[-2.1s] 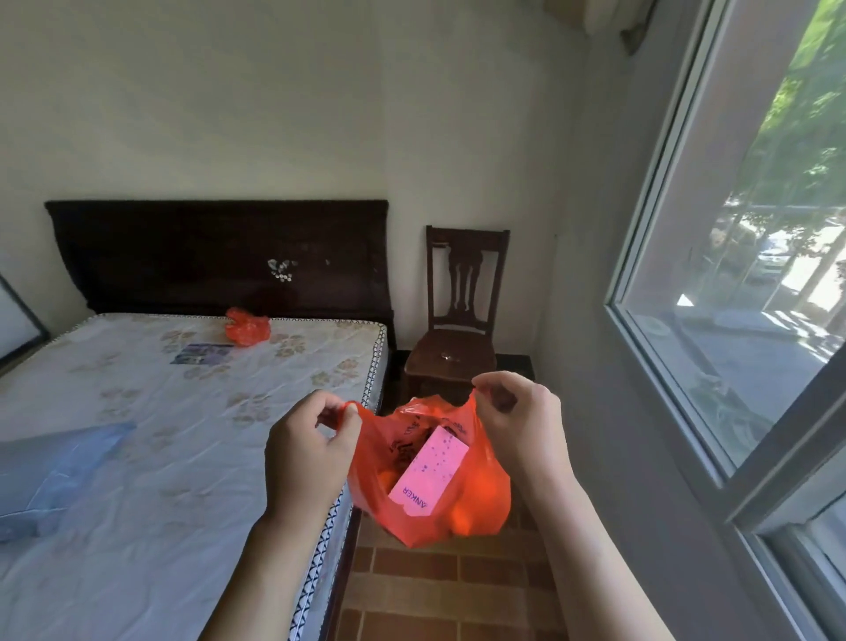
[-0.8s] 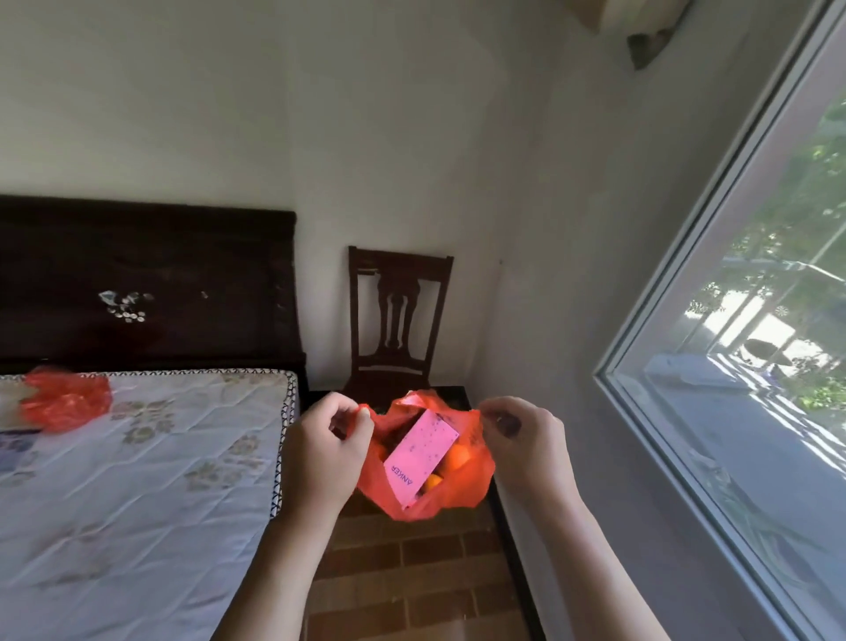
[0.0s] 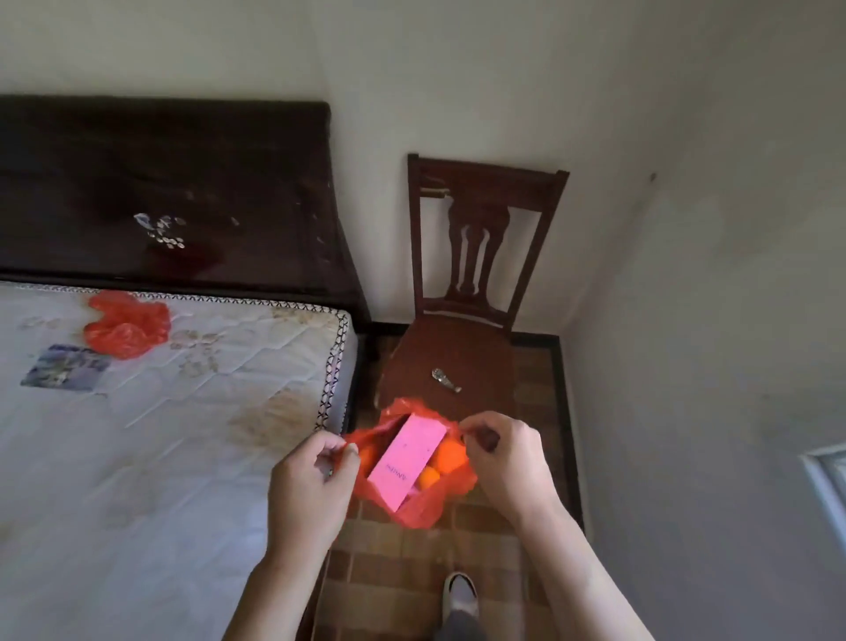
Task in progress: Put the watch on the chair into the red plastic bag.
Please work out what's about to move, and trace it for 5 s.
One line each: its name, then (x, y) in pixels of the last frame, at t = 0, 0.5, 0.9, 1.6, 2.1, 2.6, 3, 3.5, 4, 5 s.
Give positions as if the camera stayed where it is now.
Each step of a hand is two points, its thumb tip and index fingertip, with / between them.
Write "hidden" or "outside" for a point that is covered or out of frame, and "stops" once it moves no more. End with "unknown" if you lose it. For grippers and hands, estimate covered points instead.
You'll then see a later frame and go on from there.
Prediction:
red plastic bag with a box and oranges: (410, 463) (400, 471) (392, 509) (411, 482) (416, 481) (413, 488) (414, 497) (413, 492) (414, 498) (416, 500)
left hand: (351, 452)/(349, 464) (348, 446)/(344, 453) (362, 488)/(357, 488) (393, 477)/(393, 479) (408, 446)/(404, 453) (411, 478)/(411, 478) (406, 503)/(410, 480) (416, 468)/(417, 453) (406, 514)/(405, 471) (398, 516)/(401, 470)
right hand: (472, 441)/(459, 432) (459, 439)/(448, 430) (434, 490)/(423, 484) (439, 474)/(432, 469) (438, 462)/(434, 457) (423, 493)/(425, 475) (432, 498)/(435, 475) (418, 485)/(424, 458) (427, 510)/(431, 471) (435, 515)/(438, 468)

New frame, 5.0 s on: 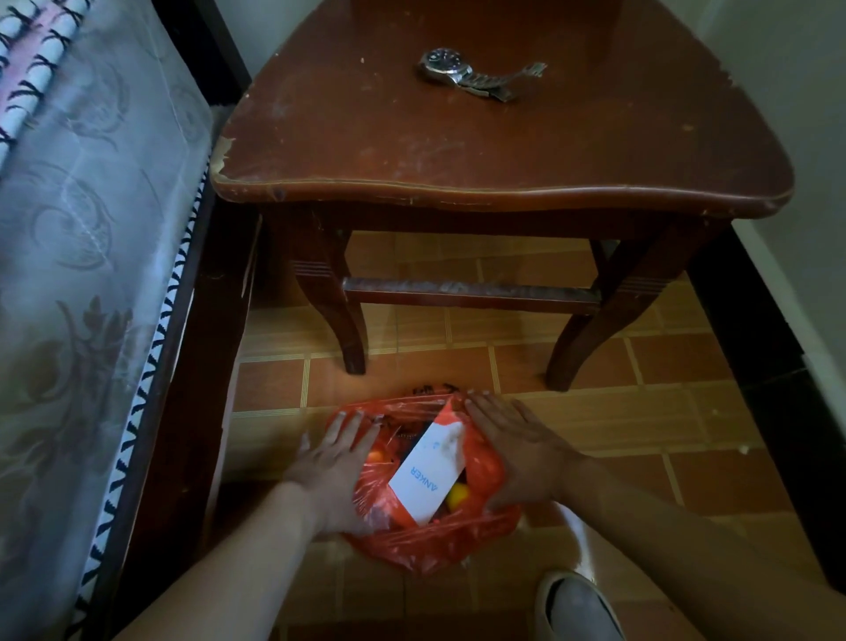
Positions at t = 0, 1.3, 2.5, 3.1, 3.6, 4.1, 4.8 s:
red plastic bag with a box and oranges: (426, 481) (417, 482) (417, 482) (417, 482) (417, 482) (417, 482) (439, 460)
silver metal wristwatch: (471, 75) (471, 75) (435, 318) (415, 395) (407, 433) (410, 426) (413, 415)
left hand: (382, 530)/(375, 413) (399, 221)/(376, 154) (433, 324)/(442, 277) (427, 419)/(427, 366) (377, 428)/(393, 394) (369, 421)/(382, 395) (369, 443)/(379, 425)
right hand: (479, 508)/(467, 393) (453, 90)/(462, 9) (489, 322)/(475, 296) (444, 398)/(440, 383) (431, 426)/(406, 424) (432, 418)/(406, 416) (510, 438)/(523, 401)

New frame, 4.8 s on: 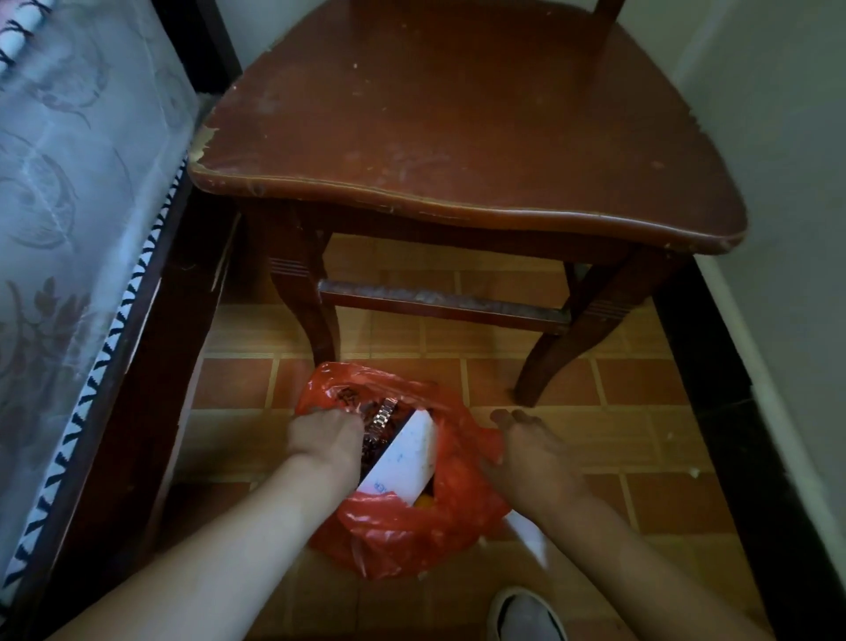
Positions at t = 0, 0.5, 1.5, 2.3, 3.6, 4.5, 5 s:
left hand: (332, 449)/(344, 431) (372, 381)/(362, 376) unknown
right hand: (474, 451)/(489, 415) (464, 415)/(464, 425) unknown

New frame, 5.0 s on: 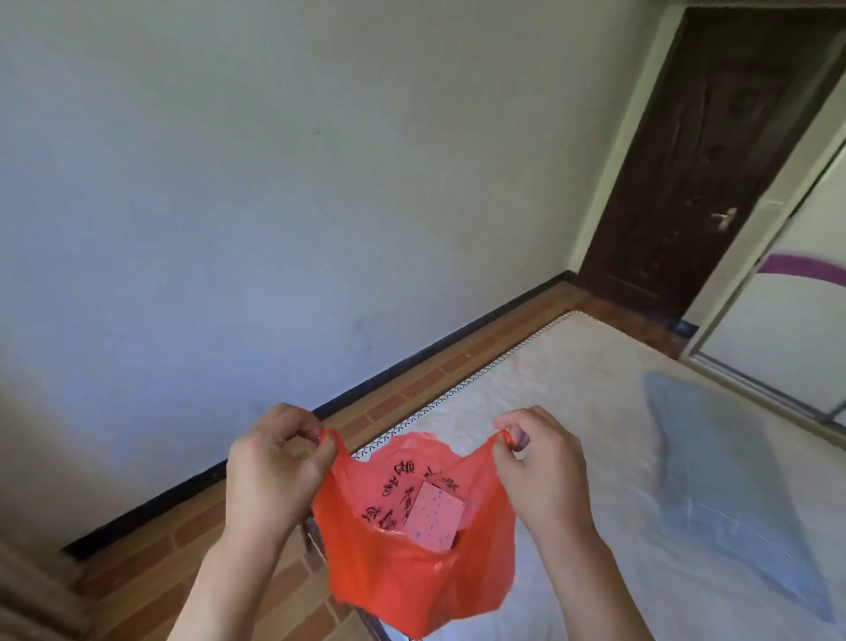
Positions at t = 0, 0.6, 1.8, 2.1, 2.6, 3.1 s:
red plastic bag with a box and oranges: (415, 531) (243, 478) (99, 350) (119, 349) (122, 388) (131, 445)
left hand: (325, 443)/(322, 446) (116, 461)/(108, 464) (9, 346)/outside (41, 344)/(29, 337) (78, 419)/(66, 412) (96, 459)/(89, 460)
right hand: (505, 445)/(494, 432) (321, 395)/(307, 388) (168, 307)/(150, 298) (174, 314)/(157, 303) (166, 380)/(156, 373) (163, 431)/(156, 429)

